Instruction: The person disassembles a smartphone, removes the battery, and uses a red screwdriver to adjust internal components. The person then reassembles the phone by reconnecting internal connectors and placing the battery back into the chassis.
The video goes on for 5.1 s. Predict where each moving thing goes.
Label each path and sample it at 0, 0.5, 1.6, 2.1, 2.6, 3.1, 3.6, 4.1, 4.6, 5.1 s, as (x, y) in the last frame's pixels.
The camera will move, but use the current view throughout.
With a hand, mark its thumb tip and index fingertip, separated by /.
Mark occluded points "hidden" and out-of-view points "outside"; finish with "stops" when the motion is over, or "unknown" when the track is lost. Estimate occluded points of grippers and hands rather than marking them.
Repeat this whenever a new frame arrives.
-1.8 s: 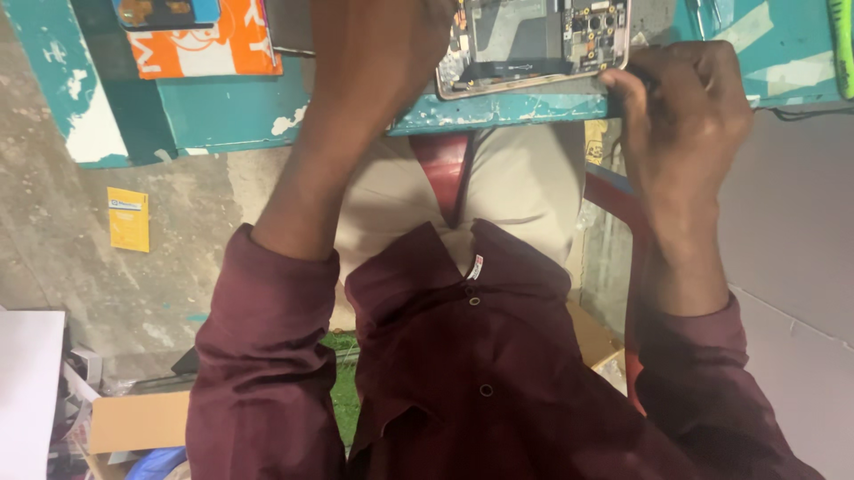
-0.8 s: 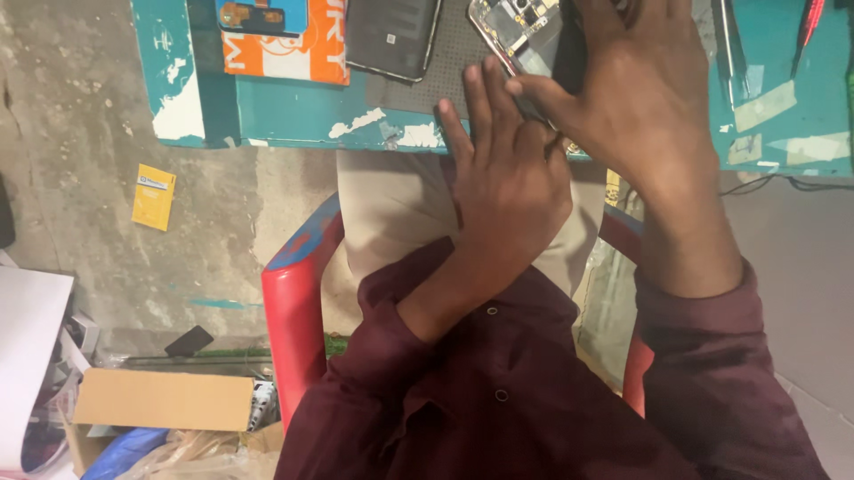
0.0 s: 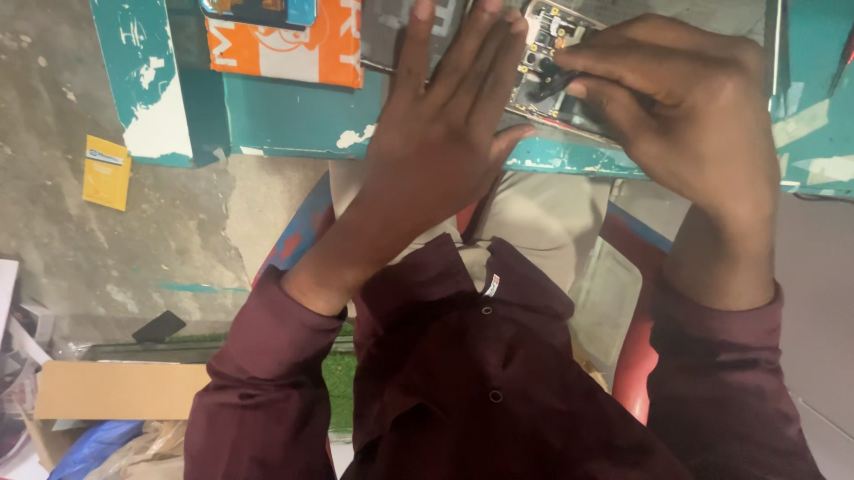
small black camera cover: (548, 84) (570, 73) (556, 57) (551, 66) (551, 68) (563, 65) (566, 71) (560, 67) (570, 75) (534, 105)
left hand: (521, 136)/(508, 31) (523, 129)/(512, 43) (529, 127)/(515, 46) (522, 129)/(516, 45) (528, 127)/(520, 51) (525, 125)/(531, 49) (526, 125)/(532, 56) (528, 128)/(526, 54) (527, 117)/(523, 91) (527, 127)/(507, 115)
right hand: (585, 88)/(576, 58) (574, 96)/(584, 56) (598, 82)/(576, 67) (599, 85)/(574, 69) (588, 83)/(573, 69) (603, 81)/(587, 60) (586, 116)/(586, 82) (583, 86)/(587, 65) (590, 93)/(592, 81) (538, 117)/(556, 97)

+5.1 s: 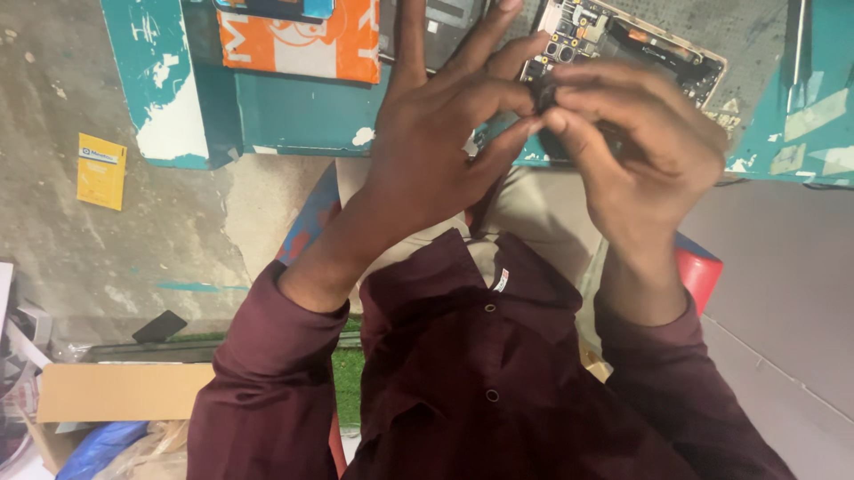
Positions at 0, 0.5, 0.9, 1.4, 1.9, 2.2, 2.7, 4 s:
small black camera cover: (544, 96) (574, 59) (559, 59) (559, 56) (556, 62) stops
left hand: (536, 120)/(516, 107) (514, 109)/(527, 89) (511, 107)/(520, 64) (512, 109)/(516, 58) (522, 114)/(529, 45) (526, 117)/(528, 46) stops
right hand: (548, 109)/(569, 88) (596, 91)/(601, 72) (594, 88)/(579, 60) (597, 90)/(588, 59) (590, 98)/(572, 79) (590, 104)/(575, 77) (590, 94)/(584, 76) (595, 95)/(571, 78)

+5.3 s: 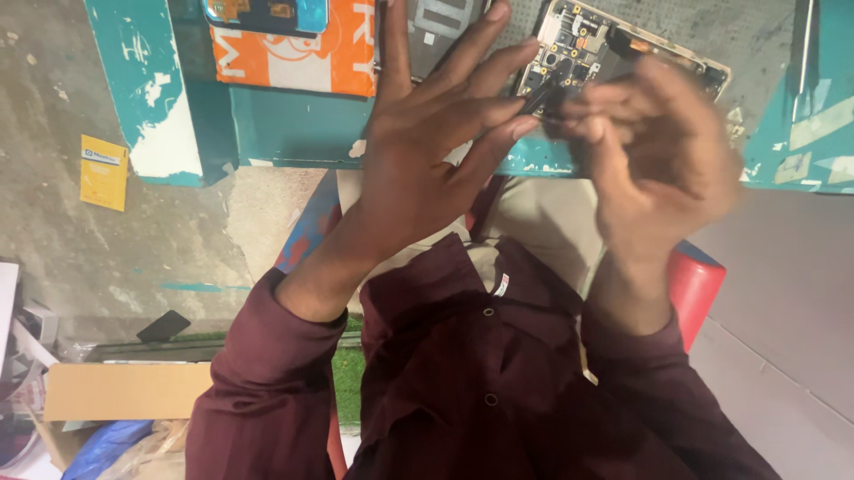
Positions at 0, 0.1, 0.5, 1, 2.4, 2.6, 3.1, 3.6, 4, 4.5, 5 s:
opened smartphone chassis: (624, 80) (624, 80) (624, 80) (620, 80) (621, 79) (625, 79) (632, 80) (635, 81) (614, 118) (630, 167) (636, 145)
small black camera cover: (547, 101) (537, 114) (564, 136) (588, 60) (573, 61) (573, 62) (576, 60) (575, 62) hidden hidden hidden
left hand: (526, 120)/(521, 110) (524, 126)/(527, 107) (538, 153)/(546, 134) (518, 111)/(522, 77) (541, 122)/(539, 48) (544, 123)/(540, 50) (541, 122)/(543, 55) (537, 120)/(541, 63) (523, 159)/(534, 107) (528, 203)/(535, 144) (525, 180)/(536, 119)
right hand: (586, 105)/(671, 51) (564, 130)/(612, 85) (546, 153)/(578, 127) (602, 99)/(616, 56) (615, 90)/(598, 56) (629, 91)/(609, 68) (597, 112)/(594, 77) (609, 102)/(598, 79) (580, 158)/(578, 119) (559, 219)/(588, 152) (559, 212)/(591, 146)

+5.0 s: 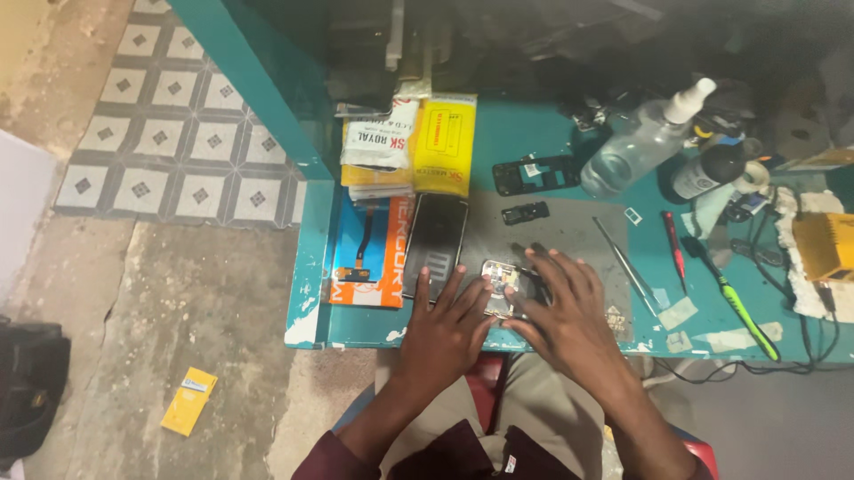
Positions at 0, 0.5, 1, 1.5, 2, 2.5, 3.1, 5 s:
opened smartphone chassis: (536, 293) (544, 272) (543, 259) (544, 262) (532, 263) (524, 267) (531, 260) (522, 249)
black and silver speaker module: (524, 212) (524, 212) (524, 212) (524, 212) (524, 212) (524, 212) hidden (598, 223)
left hand: (491, 322)/(487, 288) (492, 299)/(491, 268) (497, 286)/(497, 251) (495, 287)/(495, 253) (486, 289)/(484, 257) (482, 291)/(480, 261) (486, 284)/(482, 253) (542, 280)/(552, 247)
right hand: (501, 325)/(505, 290) (501, 302)/(511, 271) (505, 291)/(509, 255) (496, 296)/(502, 252) (522, 305)/(526, 239) (541, 308)/(567, 226) (539, 293)/(583, 189) (608, 220)/(617, 220)

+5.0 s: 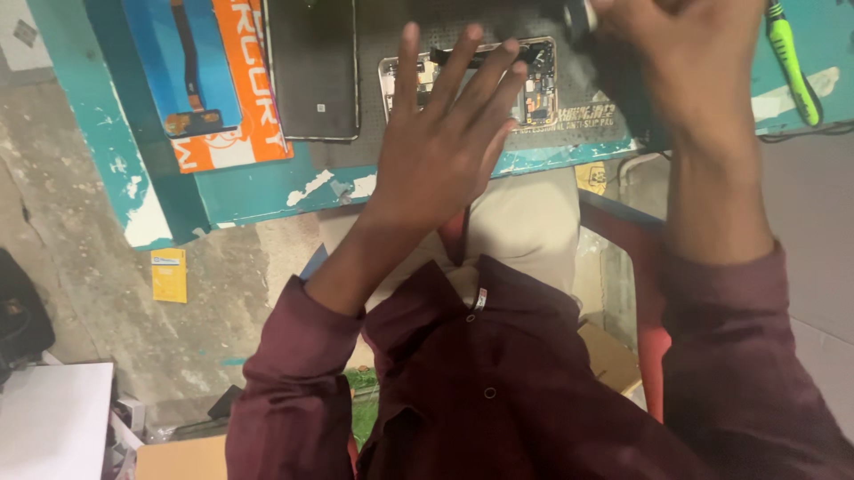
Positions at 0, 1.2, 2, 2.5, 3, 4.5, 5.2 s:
black and silver speaker module: (579, 16) (528, 70) (524, 61) (525, 66) (538, 68) (495, 97) (500, 97)
left hand: (503, 130)/(511, 76) (522, 134)/(510, 99) (507, 119)/(502, 88) (493, 119)/(496, 80) (508, 144)/(507, 137) (490, 107)/(485, 110) (517, 134)/(501, 92)
right hand: (603, 3)/(618, 1) (545, 138)/(542, 46) (550, 130)/(540, 72) (545, 132)/(538, 80) (559, 127)/(557, 75) (545, 135)/(550, 88) (530, 169)/(544, 94)

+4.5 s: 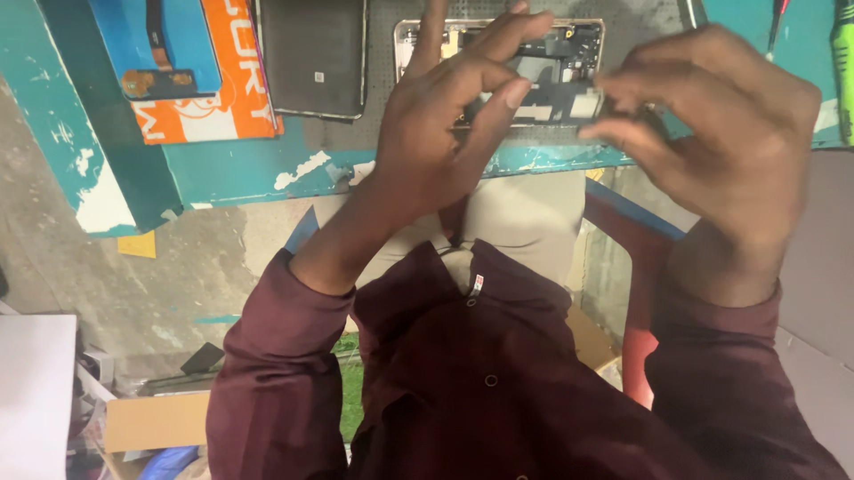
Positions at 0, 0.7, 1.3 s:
black and silver speaker module: (547, 104) (571, 101) (575, 73)
left hand: (521, 92)/(514, 93) (550, 129)/(537, 74) (524, 93)/(529, 59)
right hand: (583, 135)/(601, 78) (556, 170)/(591, 83) (576, 145)/(592, 64)

